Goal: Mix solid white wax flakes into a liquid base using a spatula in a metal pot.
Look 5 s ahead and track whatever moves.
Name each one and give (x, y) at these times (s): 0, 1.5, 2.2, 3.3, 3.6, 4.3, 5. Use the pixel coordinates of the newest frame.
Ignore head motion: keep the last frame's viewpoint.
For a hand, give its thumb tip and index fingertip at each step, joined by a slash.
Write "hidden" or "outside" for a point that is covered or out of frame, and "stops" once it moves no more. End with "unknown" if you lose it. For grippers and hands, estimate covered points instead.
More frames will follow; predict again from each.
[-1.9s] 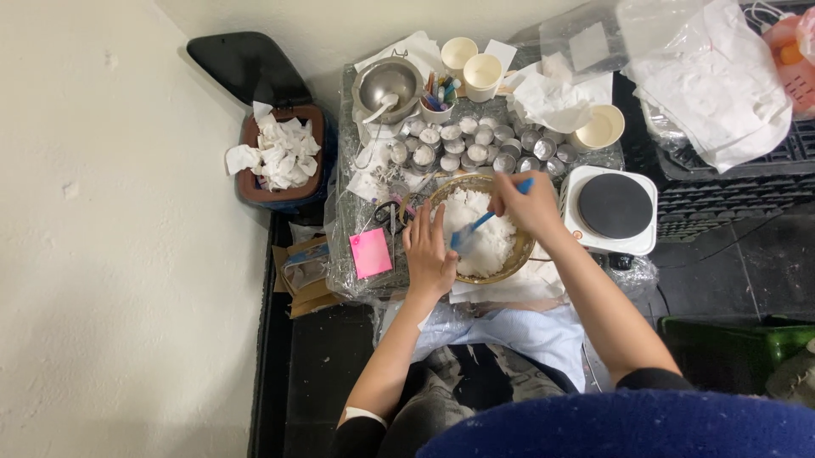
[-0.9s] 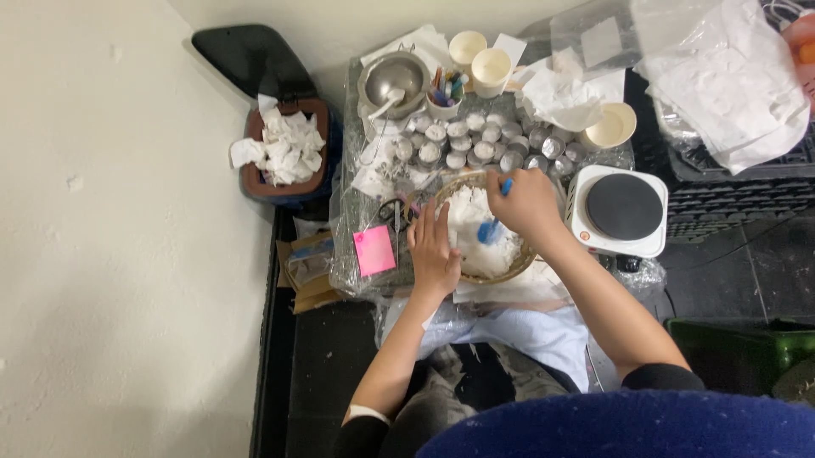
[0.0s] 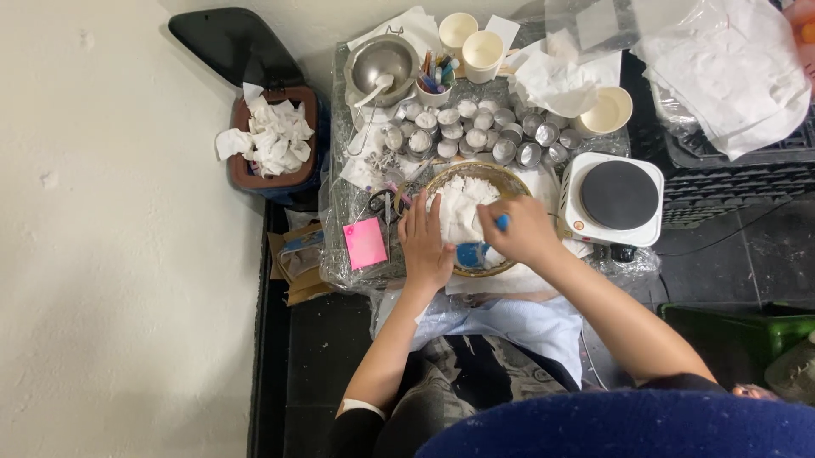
blue spatula: (485, 240) (476, 211) (474, 209) (488, 195) (493, 194) (494, 197) (500, 224)
left hand: (453, 241)/(435, 195) (429, 245)/(416, 190) (440, 245)/(423, 192) (454, 252)/(430, 213) (439, 184)/(427, 155) (455, 219)/(426, 194) (473, 217)/(453, 171)
right hand: (479, 209)/(490, 230) (493, 182)/(487, 211) (486, 177)/(485, 205) (489, 160)/(491, 185) (490, 161)/(493, 188) (500, 168)/(501, 188) (515, 218)/(505, 234)

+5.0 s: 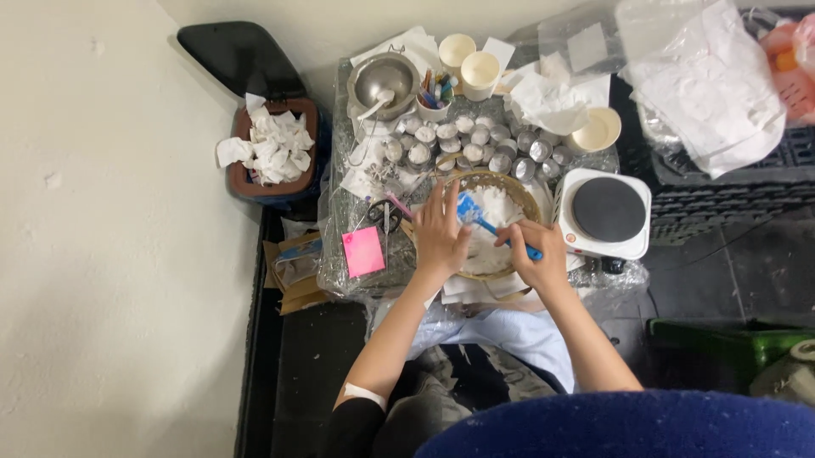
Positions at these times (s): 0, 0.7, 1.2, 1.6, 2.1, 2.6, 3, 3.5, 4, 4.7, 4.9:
blue spatula: (497, 232) (510, 229) (496, 199) (504, 197) (495, 184) (493, 212) (484, 231) (509, 233) (522, 200) (526, 207) (507, 222)
left hand: (471, 225)/(453, 181) (466, 228)/(448, 182) (469, 228)/(448, 182) (465, 228)/(447, 182) (452, 230)/(442, 180) (444, 232)/(438, 178) (445, 227)/(445, 174) (468, 233)/(453, 184) (482, 234)/(452, 188) (504, 263)/(466, 219) (470, 249)/(451, 208)
right hand: (511, 226)/(501, 242) (515, 227)/(508, 233) (494, 154)/(498, 189) (505, 190)/(504, 201) (493, 134)/(508, 168) (509, 184)/(498, 208) (495, 213)/(486, 234) (525, 219)/(514, 238) (535, 159)/(525, 186) (545, 195)/(526, 209) (514, 221)/(508, 226)

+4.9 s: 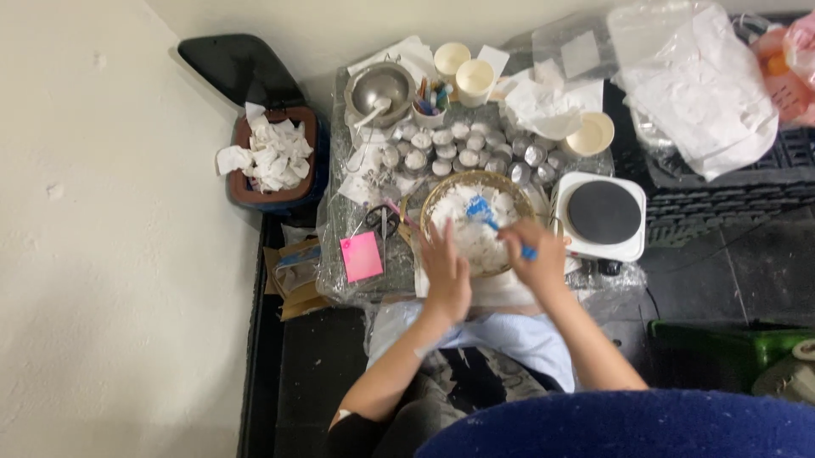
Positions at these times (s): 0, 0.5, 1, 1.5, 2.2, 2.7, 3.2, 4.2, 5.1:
blue spatula: (500, 230) (523, 229) (520, 225) (519, 220) (513, 236) (540, 247) (519, 226) (543, 259) (550, 250)
left hand: (465, 257)/(446, 217) (457, 226)/(448, 188) (478, 239)/(458, 202) (449, 228)/(424, 187) (461, 230)/(430, 188) (463, 228)/(437, 185) (458, 227)/(436, 190) (462, 226)/(440, 190) (456, 229)/(440, 198)
right hand: (507, 229)/(502, 234) (529, 215)/(526, 227) (533, 211)/(524, 226) (539, 196)/(520, 217) (526, 226)/(517, 237) (552, 221)/(538, 249) (530, 214)/(524, 226) (557, 233)/(549, 254) (566, 228)/(553, 253)

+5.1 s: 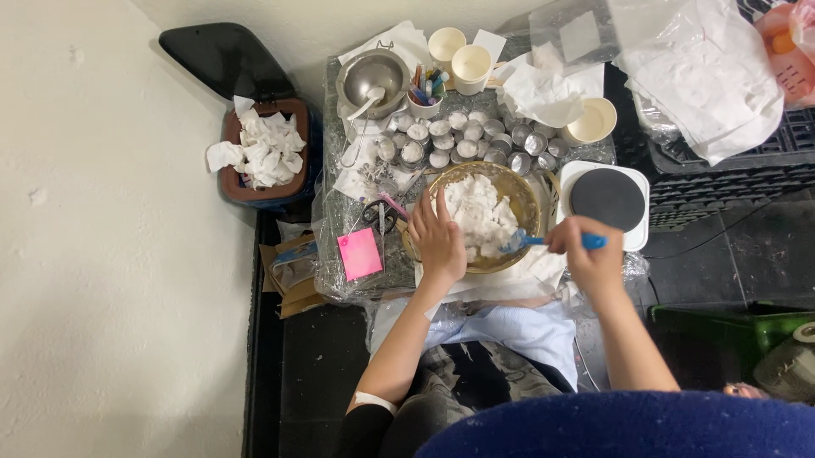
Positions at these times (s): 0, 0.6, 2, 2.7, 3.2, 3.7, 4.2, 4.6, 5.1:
blue spatula: (551, 240) (512, 252) (506, 240) (519, 233) (565, 207) (515, 172) (513, 262) (517, 260) (523, 253)
left hand: (454, 221)/(437, 188) (430, 221)/(431, 194) (428, 205)/(436, 175) (430, 205)/(437, 177) (431, 207)/(440, 177) (432, 211)/(437, 173) (430, 200)/(441, 171) stops
right hand: (567, 218)/(554, 244) (537, 240)/(514, 255) (507, 257)/(516, 251) (534, 223)/(524, 233) (590, 183)/(571, 203) (510, 153)/(507, 168) (506, 281)/(517, 277) (538, 247)/(530, 265) (531, 245)/(523, 260)

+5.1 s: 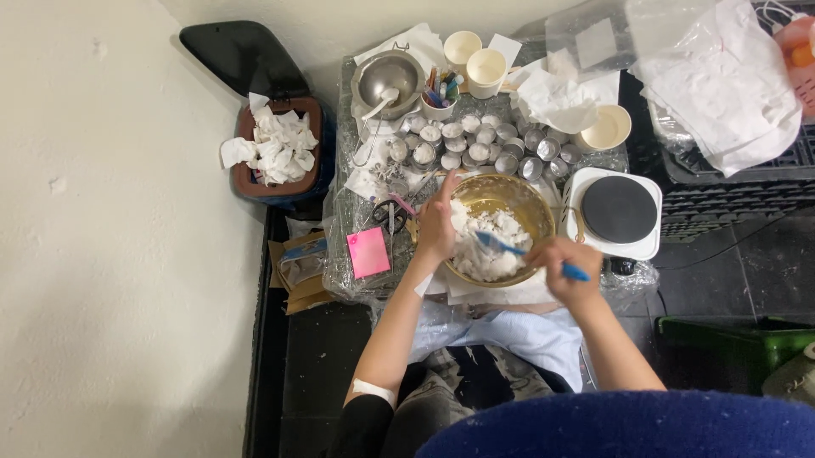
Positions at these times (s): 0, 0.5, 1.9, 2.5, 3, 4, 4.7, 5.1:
blue spatula: (530, 256) (542, 177) (524, 240) (556, 247) (538, 264) (533, 233) (515, 278) (542, 261)
left hand: (438, 203)/(452, 169) (463, 242)/(436, 195) (447, 230)/(441, 177) (448, 230)/(441, 178) (447, 238)/(449, 186) (460, 243)/(454, 191) stops
right hand: (539, 248)/(530, 263) (557, 147)/(552, 155) (531, 221)/(523, 238) (575, 224)/(564, 243) (550, 235)/(531, 250) (548, 210)/(533, 228) (519, 262)/(508, 272) (567, 248)/(538, 264)

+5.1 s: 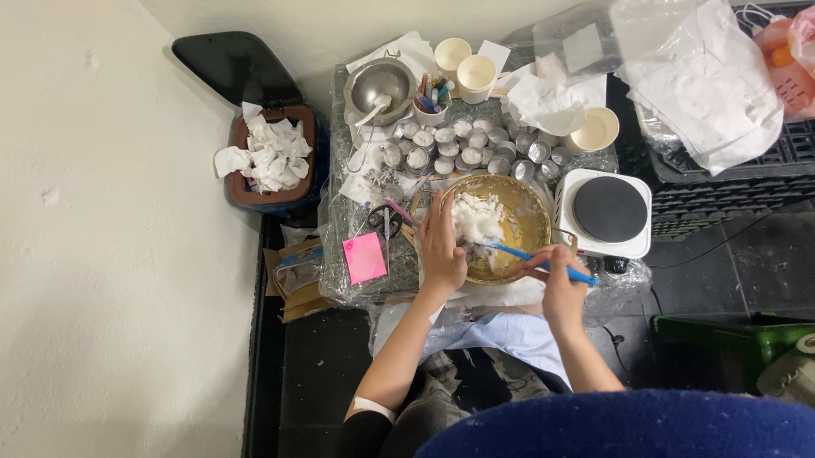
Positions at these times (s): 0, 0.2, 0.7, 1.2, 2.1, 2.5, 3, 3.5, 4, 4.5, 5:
blue spatula: (537, 261) (557, 249) (532, 222) (546, 192) (564, 229) (507, 240) (552, 261) (529, 267) (576, 239) (549, 255) (512, 241)
left hand: (459, 246)/(447, 194) (460, 245)/(449, 195) (466, 246)/(451, 194) (446, 236)/(458, 182) (457, 244)/(466, 194) (456, 239)/(465, 195) (460, 245)/(463, 199) (469, 243)/(467, 202) (465, 248)/(443, 221) (487, 265)/(468, 238) (472, 272)/(457, 236)
right hand: (562, 247)/(534, 263) (580, 236)/(555, 251) (538, 209)/(531, 219) (550, 175)/(544, 182) (559, 235)/(552, 238) (505, 252)/(511, 255) (561, 236)/(554, 265) (546, 258)/(530, 268) (587, 224)/(573, 242) (553, 253)/(542, 260) (519, 249)/(514, 241)

